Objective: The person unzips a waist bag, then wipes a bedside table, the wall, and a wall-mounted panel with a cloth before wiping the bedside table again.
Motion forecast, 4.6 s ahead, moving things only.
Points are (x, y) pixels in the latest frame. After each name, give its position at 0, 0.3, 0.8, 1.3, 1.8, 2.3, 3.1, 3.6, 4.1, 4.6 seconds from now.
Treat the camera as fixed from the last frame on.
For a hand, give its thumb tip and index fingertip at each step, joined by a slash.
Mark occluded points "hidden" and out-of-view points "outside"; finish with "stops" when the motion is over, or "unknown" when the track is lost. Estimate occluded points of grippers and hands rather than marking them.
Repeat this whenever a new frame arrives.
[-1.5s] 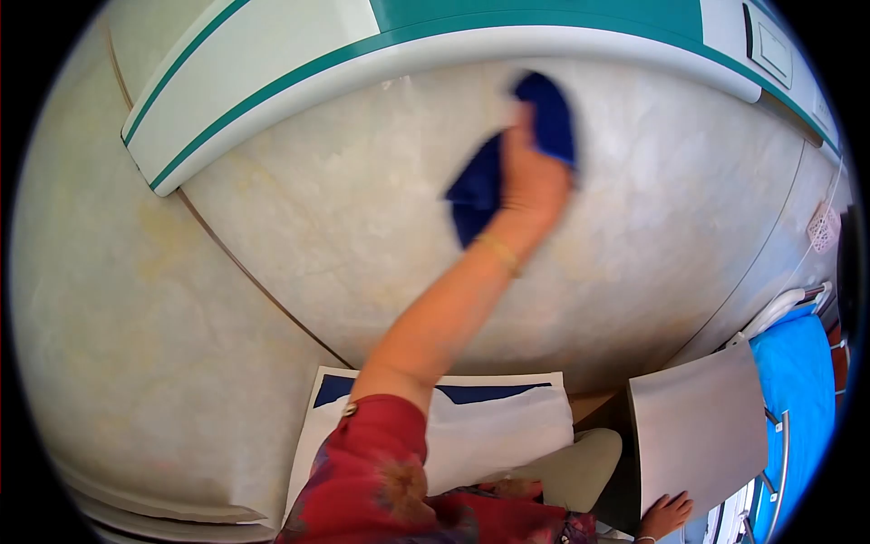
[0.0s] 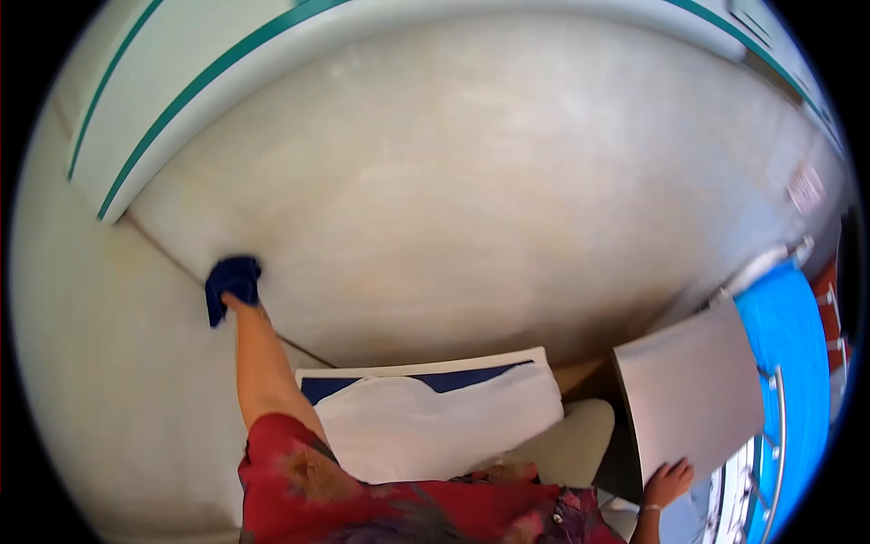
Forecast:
dark blue cloth: (232, 286) (366, 291) (623, 229) (493, 310) (685, 185) (726, 209) (604, 296) (677, 435) (673, 432) (688, 478)
left hand: (217, 279)/(222, 268) (356, 268)/(355, 279) (634, 243)/(642, 222) (502, 321)/(511, 315) (679, 170)/(691, 156) (736, 196)/(743, 190) (600, 279)/(607, 281) (674, 404)/(676, 403) (642, 413)/(642, 402) (623, 350)/(610, 350)
right hand: (668, 468)/(688, 460) (667, 468)/(689, 460) (668, 468)/(691, 462) (668, 468)/(691, 463) (667, 469)/(690, 464) (668, 468)/(691, 463) (670, 469)/(692, 465) (690, 496)/(696, 490) (659, 437)/(680, 423) (674, 479)/(692, 470)

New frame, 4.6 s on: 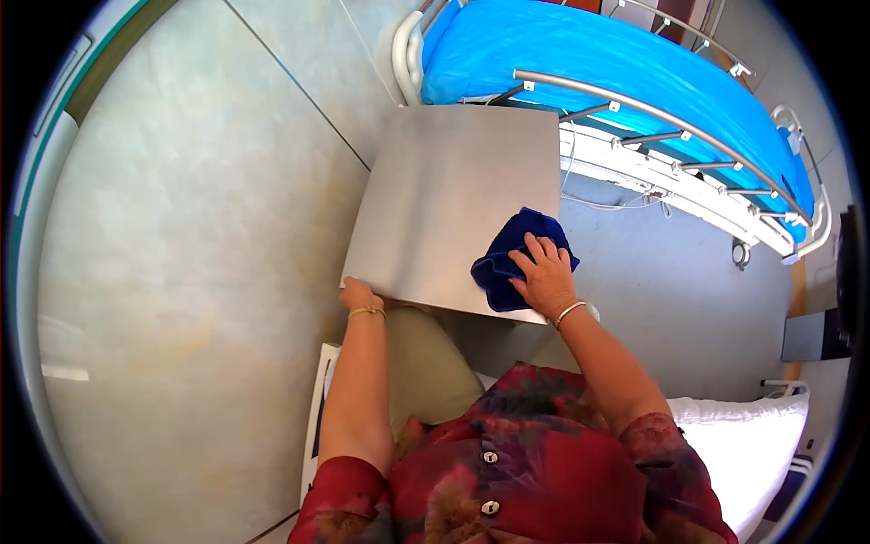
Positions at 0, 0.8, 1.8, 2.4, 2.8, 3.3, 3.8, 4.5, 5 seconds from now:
dark blue cloth: (525, 261) (513, 127) (404, 230) (486, 206) (471, 150) (422, 126) (375, 216) (524, 156) (534, 125)
left hand: (350, 273)/(351, 281) (345, 274)/(346, 295) (334, 264)/(340, 295) (326, 264)/(314, 276) (343, 249)/(349, 265) (342, 249)/(349, 264) (337, 249)/(334, 252) (339, 248)/(347, 261) (340, 249)/(345, 264)
right hand: (514, 280)/(515, 254) (499, 127)/(514, 108) (400, 256)/(386, 229) (474, 221)/(471, 192) (458, 157)/(461, 133) (406, 135)/(410, 114) (369, 239)/(358, 214) (520, 167)/(529, 144) (532, 132)/(553, 116)

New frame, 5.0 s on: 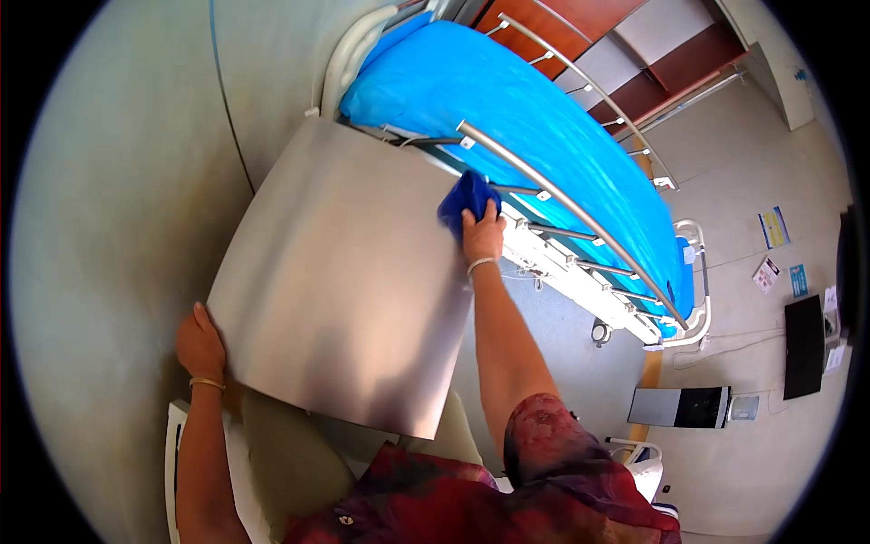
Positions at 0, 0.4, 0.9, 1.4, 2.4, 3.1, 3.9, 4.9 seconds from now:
dark blue cloth: (469, 204) (442, 319) (419, 405) (384, 403) (227, 321) (270, 207) (371, 352) (334, 277)
left hand: (199, 304)/(201, 318) (198, 305)/(201, 319) (322, 400)/(305, 375) (389, 419)/(370, 390) (232, 321)/(195, 311) (281, 190)/(257, 178) (388, 375)/(384, 341) (360, 276)/(339, 246)
right hand: (464, 212)/(493, 201) (431, 332)/(468, 308) (388, 426)/(401, 401) (439, 378)/(438, 365) (441, 336)/(474, 332) (439, 332)/(471, 330) (455, 330)/(467, 329) (448, 329)/(469, 331)

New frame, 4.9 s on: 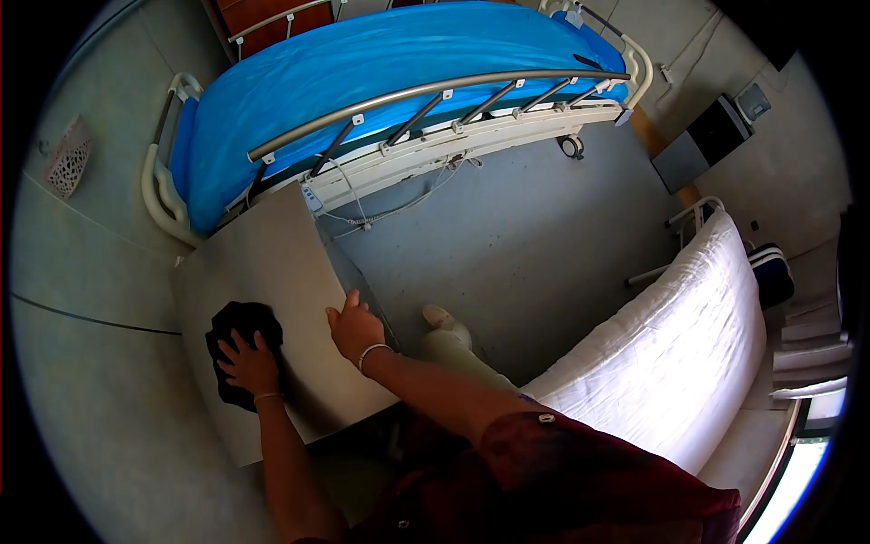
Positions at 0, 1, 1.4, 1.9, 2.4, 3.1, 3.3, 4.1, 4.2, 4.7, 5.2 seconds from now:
dark blue cloth: (245, 351) (255, 414) (254, 383) (315, 400) (251, 403) (277, 380) (296, 398) (260, 361) (261, 354) (309, 399) (250, 393)
left hand: (256, 335)/(231, 332) (264, 414)/(240, 411) (264, 369)/(239, 366) (334, 409)/(308, 389) (258, 400)/(236, 395) (300, 374)/(272, 360) (327, 399)/(298, 381) (273, 352)/(249, 344) (276, 344)/(252, 335) (340, 404)/(314, 387) (261, 387)/(238, 380)

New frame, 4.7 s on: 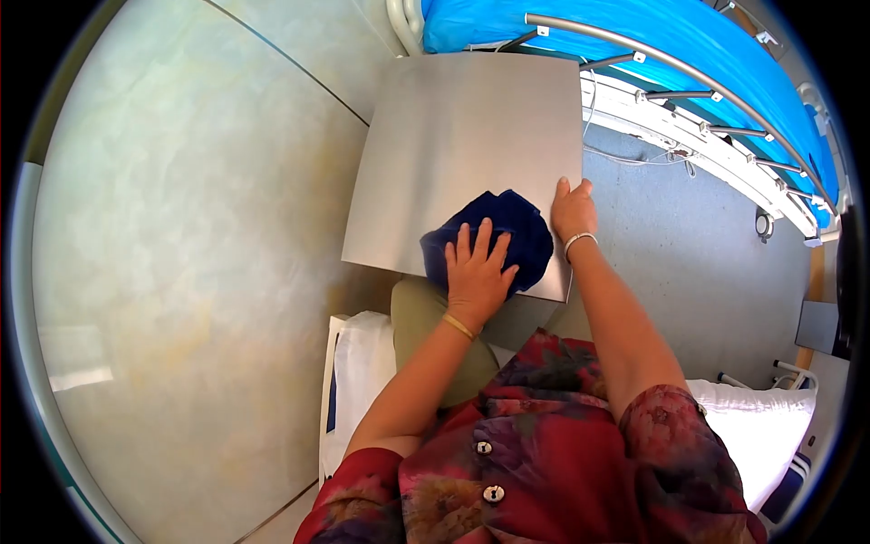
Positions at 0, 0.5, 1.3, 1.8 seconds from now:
dark blue cloth: (488, 242) (422, 200) (483, 106) (498, 175)
left hand: (513, 267)/(505, 234) (438, 202)/(419, 181) (509, 103)/(495, 82) (521, 193)/(515, 164)

